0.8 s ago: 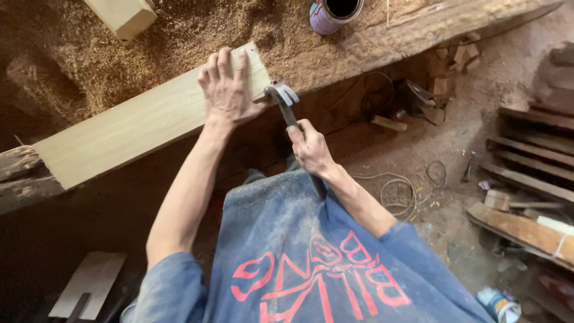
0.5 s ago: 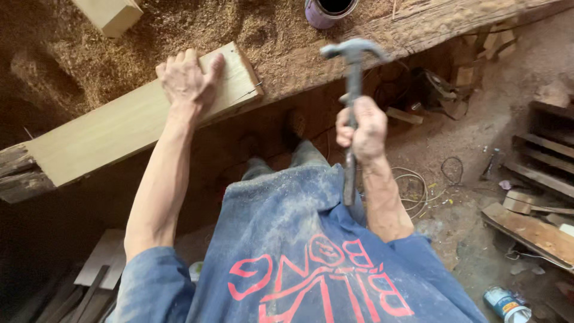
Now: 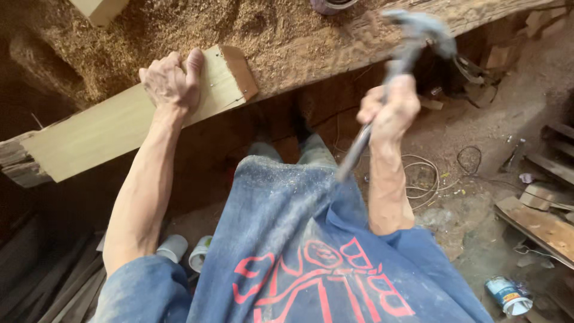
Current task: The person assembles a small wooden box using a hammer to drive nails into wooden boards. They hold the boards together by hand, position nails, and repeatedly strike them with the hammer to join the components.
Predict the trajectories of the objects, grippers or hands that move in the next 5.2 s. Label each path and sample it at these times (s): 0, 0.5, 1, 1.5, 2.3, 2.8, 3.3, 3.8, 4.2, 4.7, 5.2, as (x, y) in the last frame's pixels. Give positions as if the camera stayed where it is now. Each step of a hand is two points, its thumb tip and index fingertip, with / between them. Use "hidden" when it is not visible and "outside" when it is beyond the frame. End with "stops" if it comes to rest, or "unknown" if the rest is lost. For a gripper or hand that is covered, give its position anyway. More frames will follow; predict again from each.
rectangular wooden box frame: (140, 113) (130, 108) (122, 105) (127, 113) (125, 111) (126, 115) (137, 126) (166, 118) (164, 109) (165, 120) (171, 127)
claw hammer with black handle: (395, 79) (296, 126) (294, 116) (299, 67) (250, 113) (253, 127) (289, 130) (335, 129) (322, 126) (325, 125) (334, 126)
left hand: (196, 51)/(183, 74) (201, 44)/(189, 72) (198, 37)/(191, 42) (197, 43)/(196, 46) (193, 47)/(193, 46) (192, 46)/(186, 59) (180, 69)/(166, 99) (240, 115)/(214, 119) (237, 114)/(224, 115) (232, 116)/(230, 119) (216, 103)/(189, 91)
right hand: (361, 92)/(364, 96) (309, 113)/(303, 114) (296, 102)/(291, 105) (288, 83)/(292, 49) (248, 116)/(246, 94) (254, 128)/(253, 106) (291, 114)/(290, 125) (341, 113)/(329, 112) (333, 111)/(321, 110) (325, 108)/(315, 111) (331, 113)/(326, 115)

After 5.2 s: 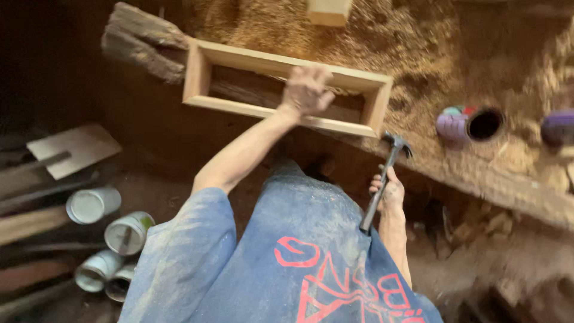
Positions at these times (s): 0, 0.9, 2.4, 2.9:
rectangular wooden box frame: (287, 88) (303, 88) (259, 89) (251, 108)
claw hammer with black handle: (384, 177) (431, 134) (384, 147) (373, 179)
left hand: (333, 97)/(326, 75) (334, 129)/(327, 108) (335, 149)/(322, 133) (297, 98)/(297, 93)
right hand: (390, 166)/(382, 166) (432, 128)/(435, 128) (377, 153)/(387, 141) (374, 167)/(378, 162)

